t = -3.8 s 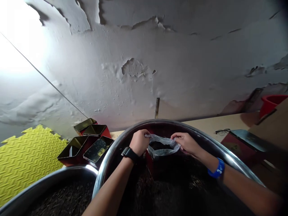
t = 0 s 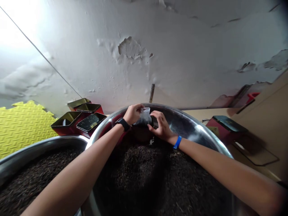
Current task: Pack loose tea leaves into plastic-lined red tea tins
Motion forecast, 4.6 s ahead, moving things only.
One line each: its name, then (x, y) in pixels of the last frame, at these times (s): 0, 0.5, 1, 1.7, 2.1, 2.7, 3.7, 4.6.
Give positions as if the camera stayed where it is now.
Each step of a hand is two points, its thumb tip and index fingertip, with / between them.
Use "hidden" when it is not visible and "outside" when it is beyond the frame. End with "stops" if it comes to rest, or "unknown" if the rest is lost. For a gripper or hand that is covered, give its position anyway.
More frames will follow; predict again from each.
red square tea tin: (142, 130) (143, 133) (142, 135) (144, 136) (148, 138) (157, 138) (151, 141) (139, 138)
clear plastic liner bag: (144, 117) (144, 115) (142, 117) (141, 117) (144, 116) (150, 115) (149, 123) (139, 113)
left hand: (140, 111)/(145, 110) (140, 112)/(146, 111) (137, 115)/(141, 116) (142, 120)/(142, 121) (139, 123)/(144, 122) (151, 130)/(155, 120) (148, 123)/(150, 123) (134, 99)/(139, 97)
right hand: (148, 128)/(148, 117) (138, 135)/(141, 130) (136, 133)/(137, 126) (141, 124)/(144, 126) (143, 122)/(146, 124) (149, 122)/(150, 123) (151, 129)/(150, 130) (143, 128)/(143, 128)

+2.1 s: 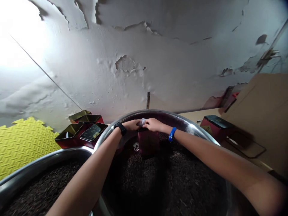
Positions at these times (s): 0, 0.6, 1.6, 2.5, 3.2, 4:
red square tea tin: (149, 142) (156, 141) (152, 144) (141, 142) (139, 141) (144, 145)
clear plastic liner bag: (143, 122) (148, 120) (148, 128) (139, 120) (140, 122) (146, 124)
left hand: (139, 129)/(143, 128) (151, 135)/(154, 125) (147, 128)/(149, 128) (133, 108)/(138, 106) (138, 108)/(143, 107) (144, 123)/(147, 121)
right hand: (143, 128)/(146, 129) (148, 127)/(149, 128) (150, 134)/(150, 134) (144, 133)/(143, 133) (145, 135)/(145, 136) (143, 137)/(147, 136)

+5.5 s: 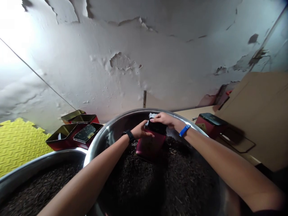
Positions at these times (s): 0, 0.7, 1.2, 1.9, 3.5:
red square tea tin: (151, 141) (154, 138) (154, 141) (146, 145) (138, 142)
clear plastic liner bag: (153, 118) (153, 115) (153, 116) (148, 121) hidden
left hand: (154, 136)/(152, 123) (156, 135)/(149, 120) (150, 122)/(149, 120) (141, 118)/(146, 117) unknown
right hand: (152, 120)/(154, 123) (156, 110)/(163, 118) (152, 119)/(159, 125) (146, 138)/(146, 137) (144, 140)/(141, 122)

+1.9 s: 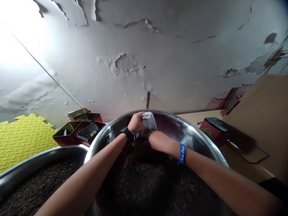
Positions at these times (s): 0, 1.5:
red square tea tin: (146, 148) (138, 144)
right hand: (147, 141)/(146, 139) (143, 143)/(142, 123)

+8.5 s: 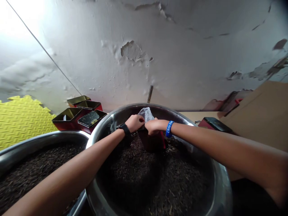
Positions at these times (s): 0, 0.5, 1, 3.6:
clear plastic liner bag: (146, 115) (137, 116) (142, 114) (152, 109)

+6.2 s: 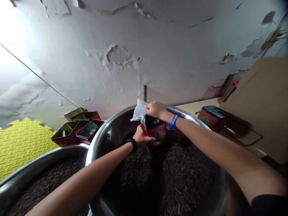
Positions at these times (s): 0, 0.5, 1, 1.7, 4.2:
red square tea tin: (155, 132) (154, 133) (155, 133) (156, 140) (139, 145)
clear plastic liner bag: (141, 112) (138, 115) (146, 114) (151, 117) (136, 113)
left hand: (154, 139)/(147, 125) (154, 140)/(146, 125) (155, 139)/(146, 125) (153, 140)/(148, 123) (132, 109)/(132, 108)
right hand: (145, 108)/(149, 112) (143, 109)/(147, 112) (148, 117)/(153, 113) (151, 136)/(155, 132) (140, 140)/(150, 115)

